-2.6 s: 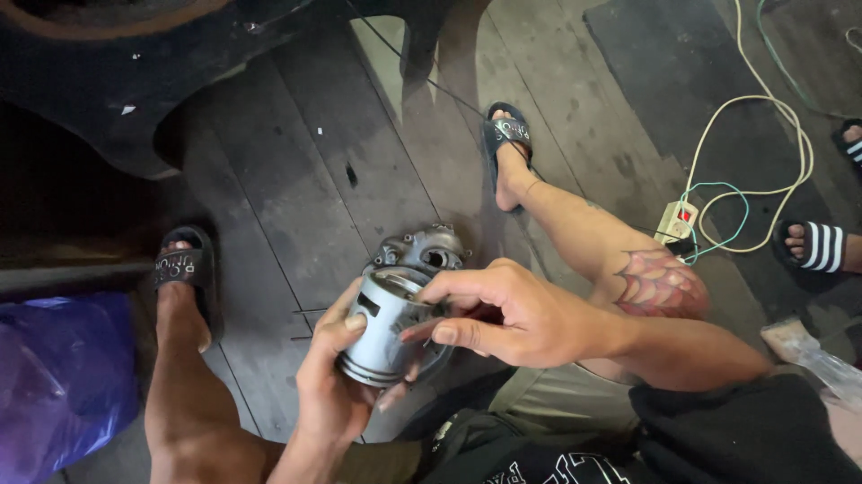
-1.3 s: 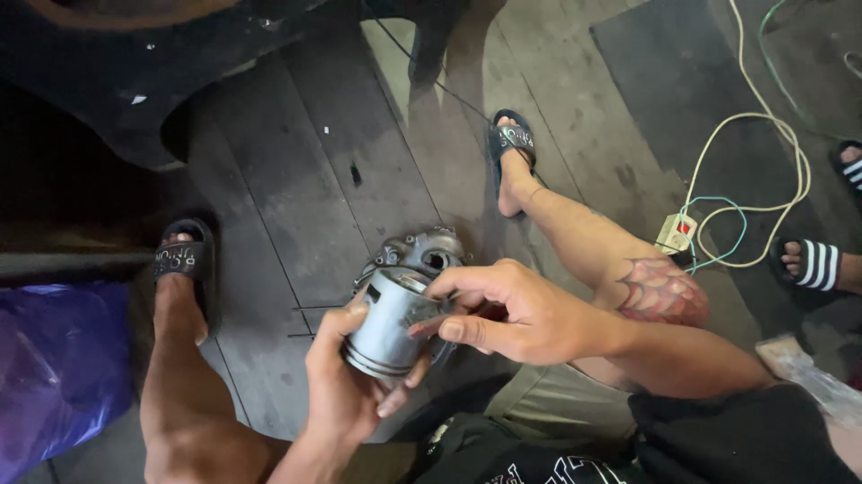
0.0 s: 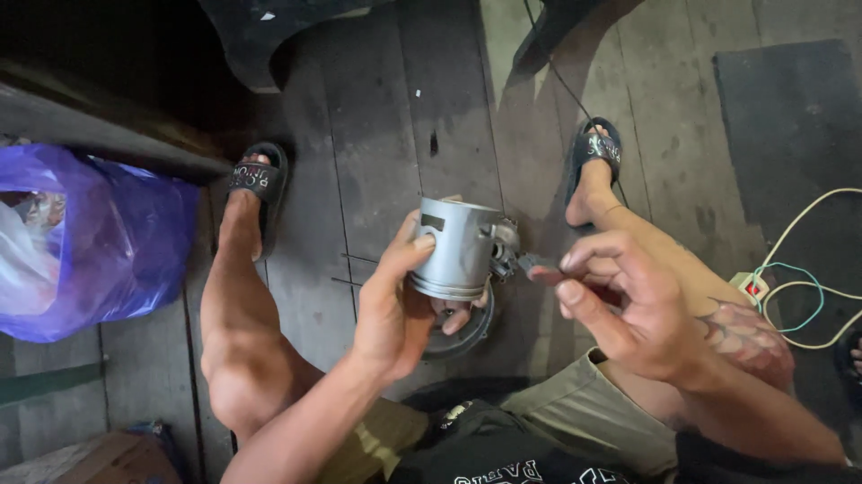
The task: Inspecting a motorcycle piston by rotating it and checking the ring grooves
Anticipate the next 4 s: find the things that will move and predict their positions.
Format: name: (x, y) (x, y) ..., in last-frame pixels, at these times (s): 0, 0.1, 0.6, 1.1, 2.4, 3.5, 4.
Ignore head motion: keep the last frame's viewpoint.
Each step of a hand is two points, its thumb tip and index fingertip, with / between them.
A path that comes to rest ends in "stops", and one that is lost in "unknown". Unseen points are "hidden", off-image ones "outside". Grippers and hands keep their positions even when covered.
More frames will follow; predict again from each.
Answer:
silver motorcycle piston: (455, 250) (465, 258) (483, 286) (503, 285) (492, 276) (457, 265) (483, 281)
small red-handled scraper tool: (563, 276) (563, 274) (541, 296) (530, 307) (530, 296) (547, 254) (525, 282)
left hand: (434, 239)/(461, 209) (447, 253)/(472, 215) (484, 275)/(509, 235) (518, 320)/(506, 232) (506, 312)/(466, 218) (493, 287)/(439, 204) (504, 317)/(462, 224)
right hand: (565, 292)/(572, 269) (569, 282)/(567, 263) (543, 304)/(553, 288) (536, 312)/(542, 298) (534, 302)/(545, 287) (554, 258)/(564, 252) (521, 278)/(530, 275)

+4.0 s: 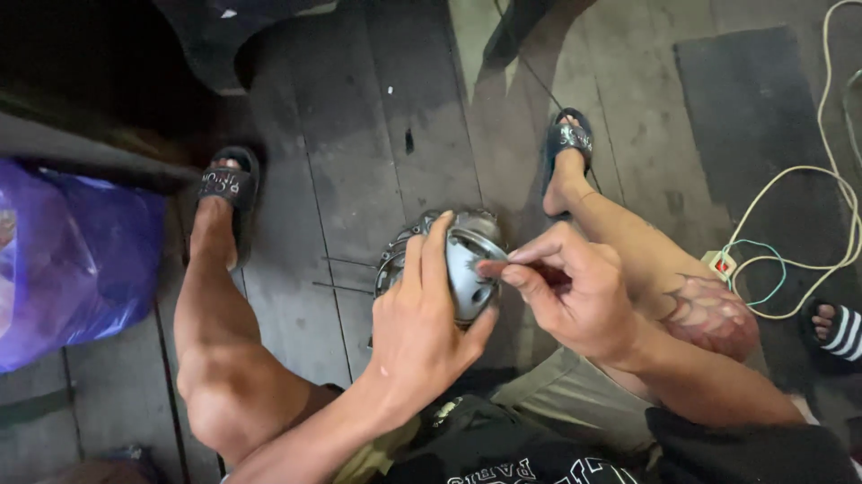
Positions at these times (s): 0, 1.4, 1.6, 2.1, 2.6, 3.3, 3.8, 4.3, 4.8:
silver motorcycle piston: (470, 274) (474, 275) (476, 276) (477, 278) (489, 287) (484, 257) (546, 233) (519, 236) (548, 240)
small red-handled scraper tool: (512, 272) (525, 283) (522, 279) (525, 275) (541, 250) (532, 282) (587, 266) (555, 270) (605, 261)
left hand: (493, 309)/(445, 218) (494, 307)/(463, 220) (500, 305)/(465, 219) (501, 305)/(469, 220) (514, 314)/(484, 226) (502, 290)/(474, 201) (145, 218)/(85, 206) (73, 337)/(62, 329) (305, 151)/(300, 114)
right hand: (507, 268)/(516, 264) (506, 288)/(497, 279) (514, 281)/(494, 281) (517, 281)/(498, 277) (525, 257)/(515, 245) (501, 286)/(522, 275) (558, 280)/(580, 252) (528, 290)/(552, 252) (584, 276)/(583, 238)

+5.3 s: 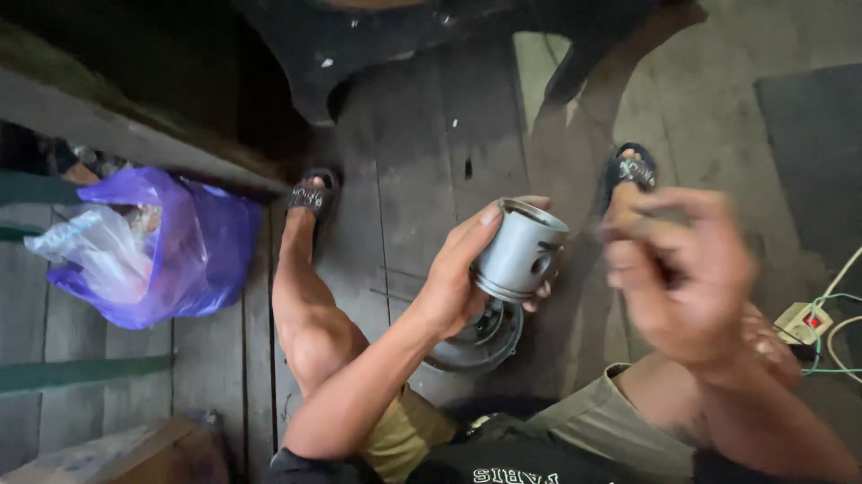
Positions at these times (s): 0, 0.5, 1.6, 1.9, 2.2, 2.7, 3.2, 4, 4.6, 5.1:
silver motorcycle piston: (520, 250) (472, 255) (496, 245) (492, 244) (466, 234) (470, 265) (463, 281) (485, 278) (482, 284) (491, 338)
small red-handled scraper tool: (630, 235) (493, 302) (538, 277) (528, 270) (510, 274) (520, 253) (533, 267) (536, 295) (541, 299) (558, 342)
left hand: (501, 213)/(547, 206) (444, 239)/(477, 203) (507, 290)/(465, 207) (502, 278)/(462, 212) (484, 288)/(431, 201) (489, 300)/(462, 227) (471, 289)/(495, 243) (504, 311)/(487, 242) (511, 319)/(506, 254) (491, 392)/(541, 330)
right hand: (620, 243)/(648, 206) (488, 310)/(496, 303) (545, 288)/(556, 273) (535, 284)/(547, 272) (518, 290)/(526, 277) (531, 265)/(532, 255) (545, 283)/(548, 264) (516, 307)/(503, 256) (514, 315)/(501, 260) (551, 373)/(520, 315)

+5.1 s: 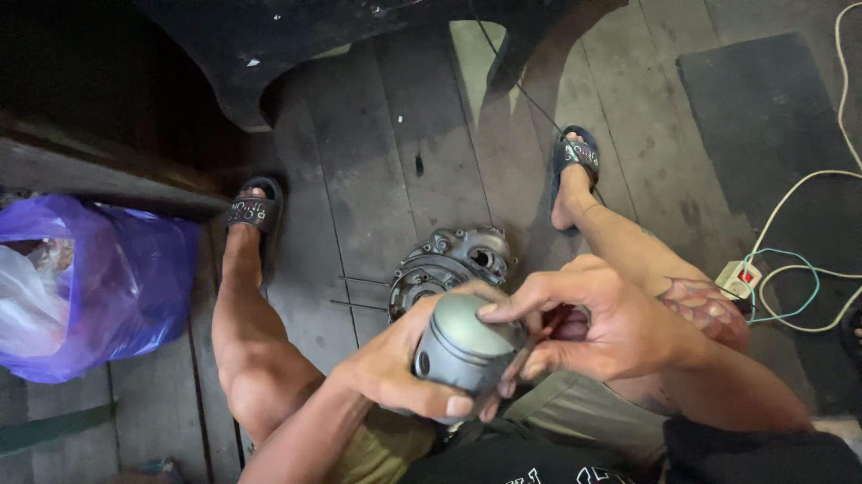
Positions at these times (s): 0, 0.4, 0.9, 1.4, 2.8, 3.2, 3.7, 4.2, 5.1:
silver motorcycle piston: (463, 350) (460, 294) (462, 303) (469, 337) (464, 300) (432, 290) (434, 293) (438, 277) (449, 261)
small red-handled scraper tool: (532, 343) (517, 294) (520, 311) (536, 343) (523, 311) (538, 210) (515, 245) (497, 263) (519, 250)
left hand: (470, 410)/(514, 333) (465, 305)/(486, 253) (490, 350)/(479, 271) (483, 396)/(477, 323) (490, 343)/(469, 277) (475, 320)/(432, 255) (430, 271)/(447, 254) (423, 256)/(438, 235) (409, 251)/(451, 212)
right hand: (529, 376)/(490, 319) (506, 314)/(483, 262) (511, 334)/(483, 278) (525, 380)/(486, 322) (508, 328)/(478, 266) (544, 222)/(550, 210) (528, 261)/(531, 239) (506, 281)/(512, 266) (526, 262)/(536, 250)

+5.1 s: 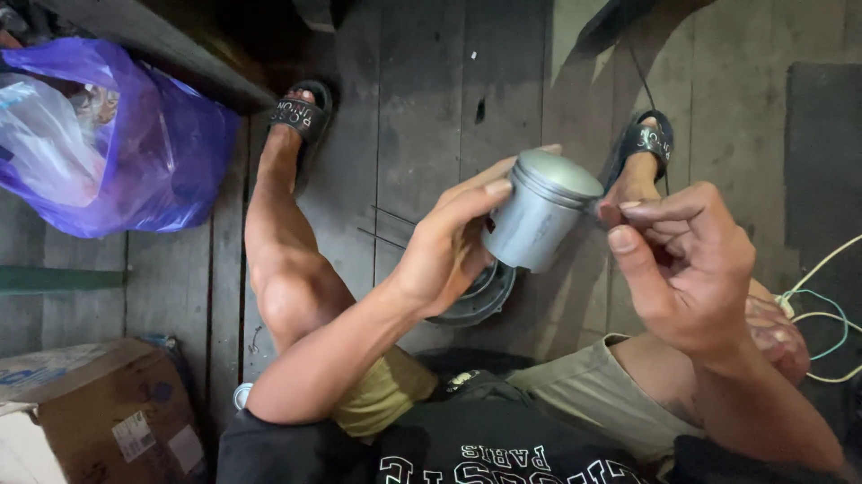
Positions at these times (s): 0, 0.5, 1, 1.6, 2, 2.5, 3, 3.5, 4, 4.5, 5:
silver motorcycle piston: (541, 210) (539, 203) (525, 200) (536, 211) (536, 205) (522, 209) (517, 202) (538, 225) (583, 227) (626, 222) (644, 217)
small red-handled scraper tool: (617, 218) (619, 205) (613, 232) (616, 226) (616, 237) (631, 227) (592, 234) (601, 236) (673, 247) (724, 239) (735, 233)
left hand: (506, 187)/(554, 157) (528, 201)/(566, 151) (558, 232)/(544, 132) (532, 231)/(551, 160) (538, 236)/(526, 144) (537, 240)/(510, 147) (533, 234)/(509, 138) (553, 255)/(547, 171) (584, 254)/(592, 181) (624, 247)/(636, 178) (641, 243)/(656, 173)
right hand: (621, 233)/(637, 222) (621, 222)/(641, 209) (589, 234)/(607, 220) (593, 227)/(611, 207) (585, 239)/(599, 221) (600, 228)/(611, 222) (574, 242)/(595, 231) (590, 244)/(604, 234) (662, 251)/(664, 241) (712, 243)/(717, 230) (719, 238)/(717, 224)

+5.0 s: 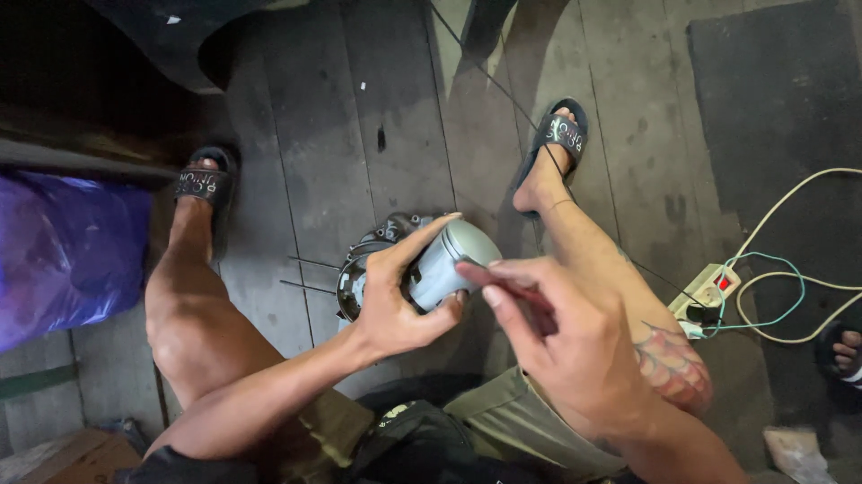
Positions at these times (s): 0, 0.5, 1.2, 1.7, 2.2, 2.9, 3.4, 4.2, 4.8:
silver motorcycle piston: (450, 266) (449, 264) (424, 253) (370, 278) (272, 304) (319, 320) (255, 337) (251, 316) (262, 311)
small red-handled scraper tool: (505, 285) (504, 288) (500, 289) (440, 295) (386, 298) (339, 288) (328, 285) (348, 308) (362, 302)
left hand: (453, 294)/(455, 219) (452, 290)/(454, 216) (433, 286)/(417, 201) (394, 307)/(352, 230) (300, 325)/(231, 249) (314, 346)/(303, 290) (240, 355)/(267, 273) (236, 349)/(259, 253) (241, 339)/(275, 249)
right hand: (489, 293)/(488, 277) (487, 300)/(487, 283) (482, 293)/(483, 261) (435, 307)/(436, 232) (375, 312)/(378, 246) (332, 290)/(328, 249) (335, 291)/(302, 244) (340, 314)/(334, 294) (352, 303)/(354, 285)

